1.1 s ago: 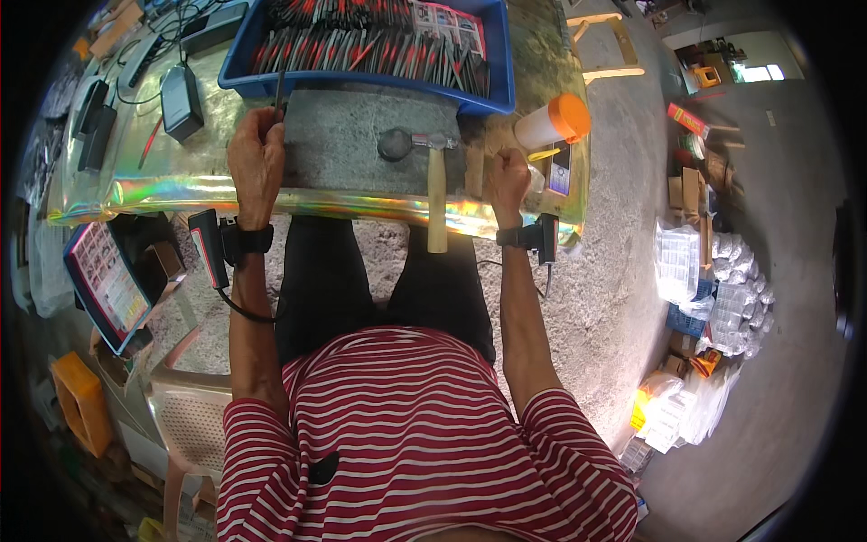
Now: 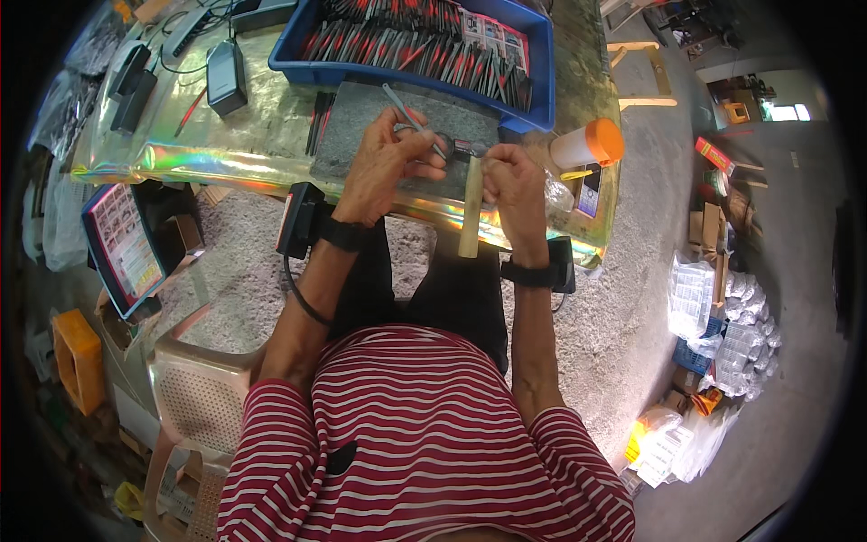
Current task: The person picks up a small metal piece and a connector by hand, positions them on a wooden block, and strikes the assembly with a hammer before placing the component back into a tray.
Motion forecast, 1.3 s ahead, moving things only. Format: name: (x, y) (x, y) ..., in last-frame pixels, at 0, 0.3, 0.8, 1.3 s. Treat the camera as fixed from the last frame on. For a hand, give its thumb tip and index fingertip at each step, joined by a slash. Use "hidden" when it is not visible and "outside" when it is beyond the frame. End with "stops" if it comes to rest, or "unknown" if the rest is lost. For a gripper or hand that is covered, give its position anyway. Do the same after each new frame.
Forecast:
thin dark metal strip: (413, 121) (419, 128) (424, 136) (425, 134)
right hand: (492, 159)/(489, 159) (466, 165)/(459, 155) (473, 157)/(467, 151) (471, 154)/(471, 146)

